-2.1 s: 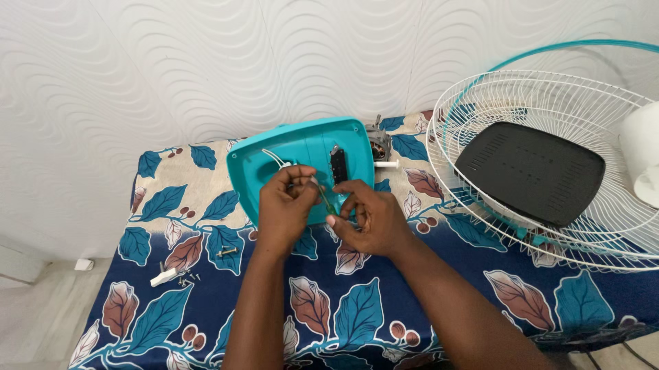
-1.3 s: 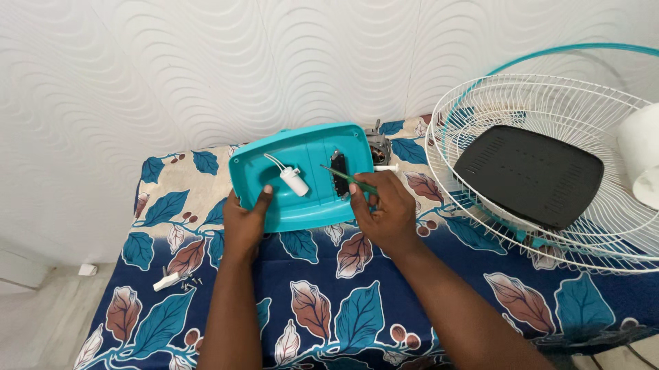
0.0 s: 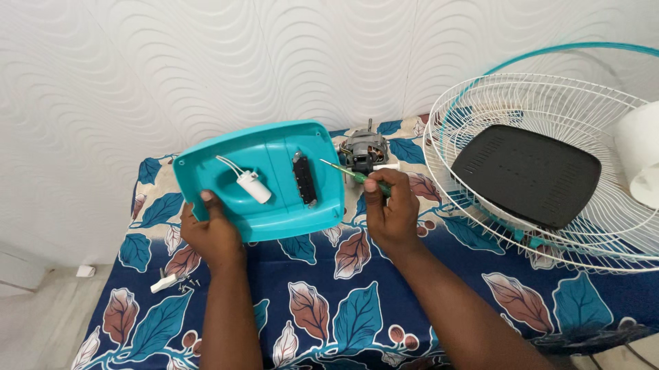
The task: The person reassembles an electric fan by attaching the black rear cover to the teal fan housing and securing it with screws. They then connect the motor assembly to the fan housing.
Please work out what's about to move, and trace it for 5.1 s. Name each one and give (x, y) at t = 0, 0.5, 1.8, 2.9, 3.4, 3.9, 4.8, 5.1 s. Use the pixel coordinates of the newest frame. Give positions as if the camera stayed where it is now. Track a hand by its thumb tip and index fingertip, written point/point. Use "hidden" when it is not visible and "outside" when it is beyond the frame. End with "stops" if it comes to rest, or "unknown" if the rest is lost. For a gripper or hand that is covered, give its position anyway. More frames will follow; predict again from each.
teal fan base housing: (262, 182) (265, 179) (306, 181) stops
green screwdriver: (357, 177) (361, 175) (378, 175) (373, 184) (378, 177) (377, 180) stops
metal fan motor: (364, 152) (365, 151) (381, 152) (383, 152) hidden hidden hidden hidden
left hand: (206, 188)/(211, 189) (211, 189)/(216, 191) (264, 189)/(248, 188) stops
right hand: (367, 184)/(375, 176) (370, 182)/(378, 176) (371, 179)/(378, 168) (360, 181)/(379, 196) (365, 175)/(379, 176) stops

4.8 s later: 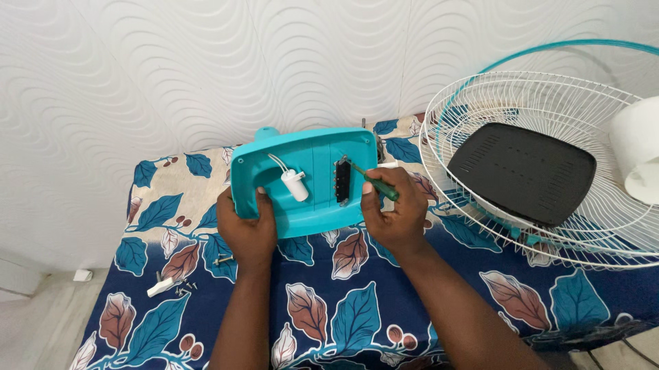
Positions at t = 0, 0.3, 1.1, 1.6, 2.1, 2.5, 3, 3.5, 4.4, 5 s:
right hand: (366, 185)/(372, 174) (362, 180)/(373, 176) (362, 183)/(376, 179) (364, 185)/(376, 179) (362, 182)/(367, 170) (361, 178)/(371, 172) (364, 175)/(370, 176) (362, 177)/(370, 178) (353, 186)/(365, 167) (363, 175)/(369, 171)

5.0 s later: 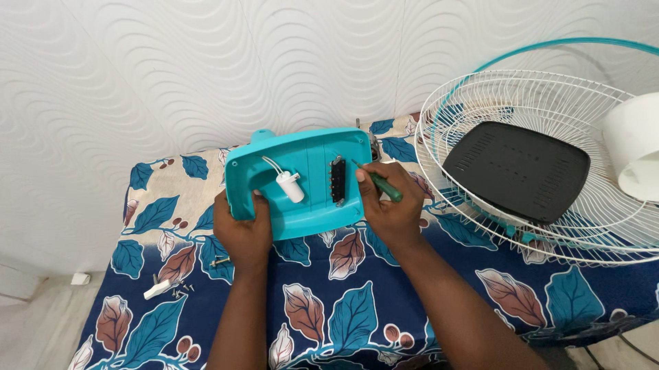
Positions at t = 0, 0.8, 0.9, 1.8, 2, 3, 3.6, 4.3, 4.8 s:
green screwdriver: (377, 181) (368, 185) (370, 184) (372, 182) (368, 182) (371, 181) (372, 182) (388, 183) (389, 172)
right hand: (358, 175)/(365, 170) (356, 183)/(358, 170) (357, 181)/(364, 170) (357, 179)/(364, 171) (353, 180)/(362, 172) (355, 179)/(365, 172) (355, 180)/(365, 174) (371, 170)/(379, 175) (375, 158)/(373, 161)

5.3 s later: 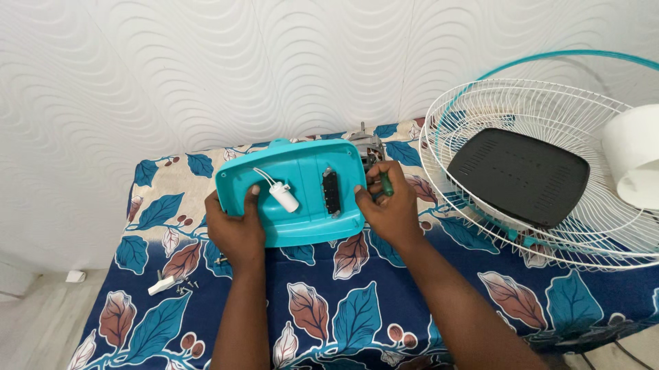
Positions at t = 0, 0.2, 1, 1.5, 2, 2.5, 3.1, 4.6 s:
teal fan base housing: (291, 192) (286, 194) (270, 193) (270, 193) (271, 194) (275, 193) (276, 193) (293, 192)
green screwdriver: (384, 179) (378, 185) (409, 171) (407, 170) (402, 171) (402, 171) (398, 174) hidden
left hand: (257, 187)/(231, 192) (254, 186)/(213, 192) (219, 202)/(203, 196) (219, 203)/(205, 198) (219, 201)/(206, 198) (221, 198)/(210, 192) (223, 205)/(207, 183) (236, 194)/(222, 187)
right hand: (358, 189)/(369, 177) (352, 191)/(365, 181) (394, 169)/(404, 159) (397, 164)/(400, 160) (392, 173)/(398, 160) (393, 170)/(396, 159) (384, 175)/(387, 164) (441, 170)/(463, 160)

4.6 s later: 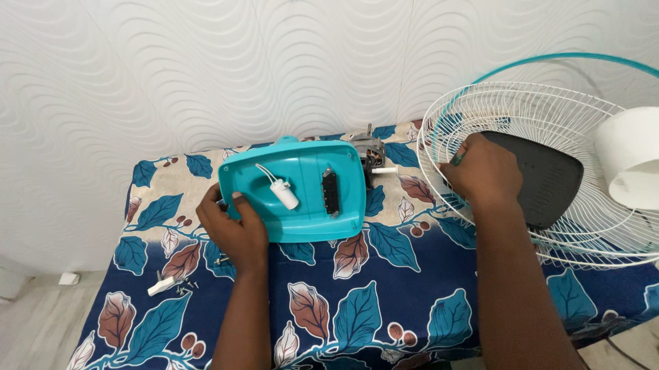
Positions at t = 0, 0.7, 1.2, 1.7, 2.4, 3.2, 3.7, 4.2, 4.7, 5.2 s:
teal fan base housing: (293, 191) (313, 190) (313, 188) (284, 192) (293, 195) (291, 193) (291, 189) stops
green screwdriver: hidden hidden (480, 164) (421, 232) (451, 256) (625, 265) (577, 185) (434, 162) (395, 182) (396, 180)
black vented cover: (518, 180) (524, 183) (489, 138) (414, 154) (375, 179) (454, 199) (385, 255) (333, 204) (314, 204) (315, 206)
left hand: (237, 194)/(222, 186) (250, 193)/(246, 189) (259, 193)/(226, 185) (289, 197)/(272, 184) (281, 201)/(267, 176) (281, 203)/(276, 178) (262, 201)/(274, 183) (266, 195)/(267, 189) (240, 192)/(242, 191) (241, 195)/(237, 190)
right hand: (440, 169)/(462, 159) (456, 175)/(476, 155) (457, 164)/(471, 162) (395, 222)/(410, 233) (402, 228)/(431, 259) (578, 206)/(591, 215) (532, 149)/(564, 173) (410, 143)/(426, 149) (375, 172)/(387, 178) (374, 174)/(388, 173)

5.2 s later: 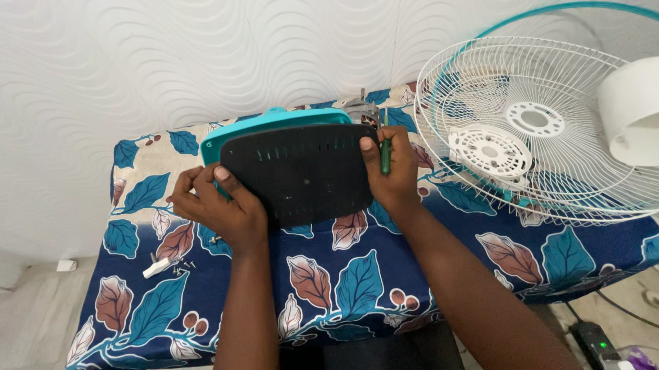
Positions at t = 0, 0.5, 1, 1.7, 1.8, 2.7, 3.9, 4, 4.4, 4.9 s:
teal fan base housing: (279, 160) (287, 152) (295, 150) (294, 157) (293, 157) (295, 161) (295, 161) (296, 161) (292, 165) (292, 165)
green screwdriver: (386, 147) (384, 144) (387, 144) (383, 144) (387, 147) (400, 137) (407, 140) (408, 140) (408, 140) hidden
black vented cover: (302, 177) (301, 170) (305, 171) (302, 170) (303, 171) (312, 168) (313, 108) (312, 108) (327, 66) (309, 97)
left hand: (223, 171)/(219, 166) (224, 164)/(202, 160) (228, 164)/(224, 175) (217, 168)/(220, 173) (214, 169)/(218, 173) (218, 173)/(220, 173) (223, 173)/(225, 158) (227, 173)/(216, 161) (281, 177)/(269, 168) (288, 180)/(283, 172)
right hand: (363, 142)/(378, 140) (363, 139)/(377, 139) (366, 136)/(378, 136) (366, 136)/(375, 139) (366, 152)/(380, 145) (383, 133)/(386, 128) (395, 125)/(386, 125) (393, 126)/(383, 126) (393, 128)/(385, 123) (389, 148)/(373, 140)

